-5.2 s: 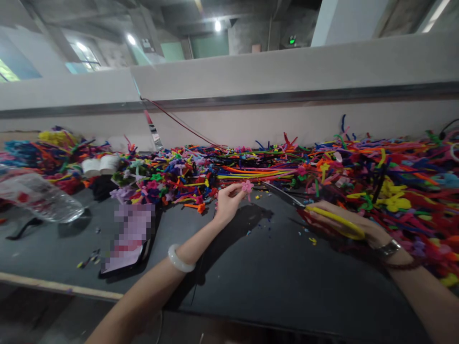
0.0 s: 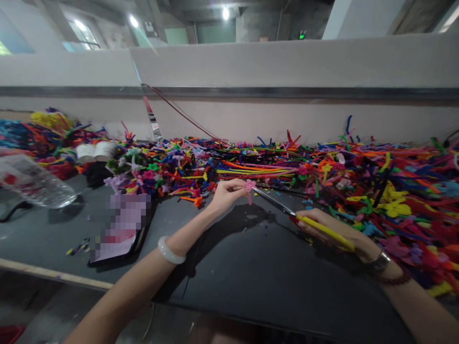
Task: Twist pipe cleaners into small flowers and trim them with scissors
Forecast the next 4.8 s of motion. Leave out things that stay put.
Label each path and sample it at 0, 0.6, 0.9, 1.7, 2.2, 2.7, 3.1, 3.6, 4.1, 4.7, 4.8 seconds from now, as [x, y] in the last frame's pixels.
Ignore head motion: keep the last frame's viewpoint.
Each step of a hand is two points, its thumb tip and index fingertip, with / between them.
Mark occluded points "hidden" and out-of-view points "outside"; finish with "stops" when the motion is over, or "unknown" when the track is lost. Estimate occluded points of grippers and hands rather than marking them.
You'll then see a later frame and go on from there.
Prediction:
scissors with yellow and red handles: [300, 217] [298, 208] [291, 210] [290, 214] [293, 209] [291, 213] [291, 213] [291, 214] [301, 206] [300, 215] [300, 212]
left hand: [250, 190]/[251, 190] [242, 182]/[247, 181] [243, 183]/[245, 179] [249, 190]/[250, 186] stops
right hand: [298, 224]/[303, 233] [294, 217]/[303, 215] [290, 220]/[298, 217] [288, 223]/[294, 218] [292, 218]/[298, 214] [290, 222]/[297, 219] [292, 222]/[298, 219] [291, 222]/[298, 220] [297, 213]/[304, 213] [296, 223]/[308, 228] [297, 220]/[309, 224]

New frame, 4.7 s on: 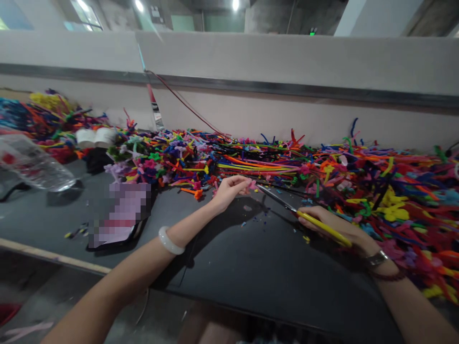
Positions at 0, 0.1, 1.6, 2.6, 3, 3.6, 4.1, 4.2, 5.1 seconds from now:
left hand: [251, 182]/[251, 182] [250, 183]/[251, 182] [253, 191]/[254, 186] [252, 187]/[251, 181] stops
right hand: [296, 221]/[307, 226] [297, 218]/[308, 222] [293, 222]/[300, 224] [294, 220]/[300, 217] [293, 220]/[300, 218] [294, 218]/[300, 214] [292, 220]/[299, 218] [292, 219]/[300, 217] [299, 225]/[306, 232]

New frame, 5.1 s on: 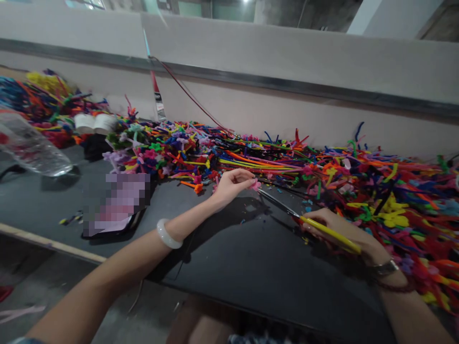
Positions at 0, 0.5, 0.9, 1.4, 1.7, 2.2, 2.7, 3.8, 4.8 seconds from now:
scissors with yellow and red handles: [302, 218] [300, 220] [300, 219] [299, 218] [300, 218] [302, 213] [302, 204] [296, 210] [297, 210]
right hand: [300, 226]/[305, 233] [297, 230]/[308, 233] [298, 229]/[307, 233] [296, 227]/[307, 233] [297, 227]/[309, 232] [298, 221]/[306, 225] [302, 212]/[304, 205] [295, 219]/[299, 214] [296, 219]/[300, 217]

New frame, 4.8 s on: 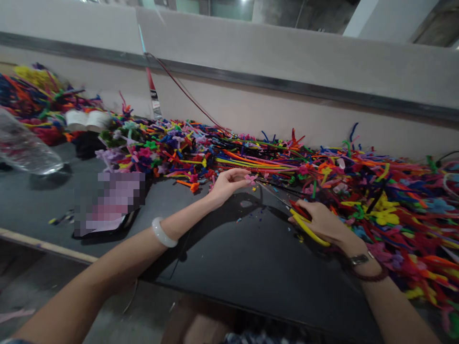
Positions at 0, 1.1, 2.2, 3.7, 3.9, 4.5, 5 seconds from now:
scissors with yellow and red handles: [293, 208] [299, 205] [295, 217] [293, 208] stops
right hand: [291, 218]/[295, 215] [296, 216]/[301, 220] [292, 228]/[306, 230] [293, 218]/[298, 213] [294, 219]/[297, 214] [291, 218]/[293, 215] [291, 220]/[294, 217]

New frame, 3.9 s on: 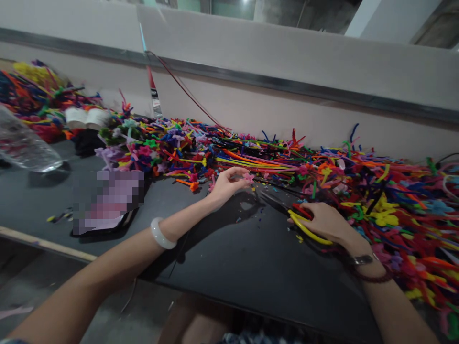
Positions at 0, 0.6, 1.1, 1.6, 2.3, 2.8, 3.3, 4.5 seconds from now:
small pink pipe cleaner flower: [248, 178] [252, 182] [252, 180] [252, 180] [253, 179] [253, 179] [253, 180] [254, 185]
right hand: [293, 219]/[297, 214] [291, 218]/[293, 215] [290, 220]/[294, 218] [291, 220]/[294, 218] [292, 220]/[297, 218] [290, 220]/[295, 218] [291, 218]/[297, 218] [290, 226]/[303, 230]

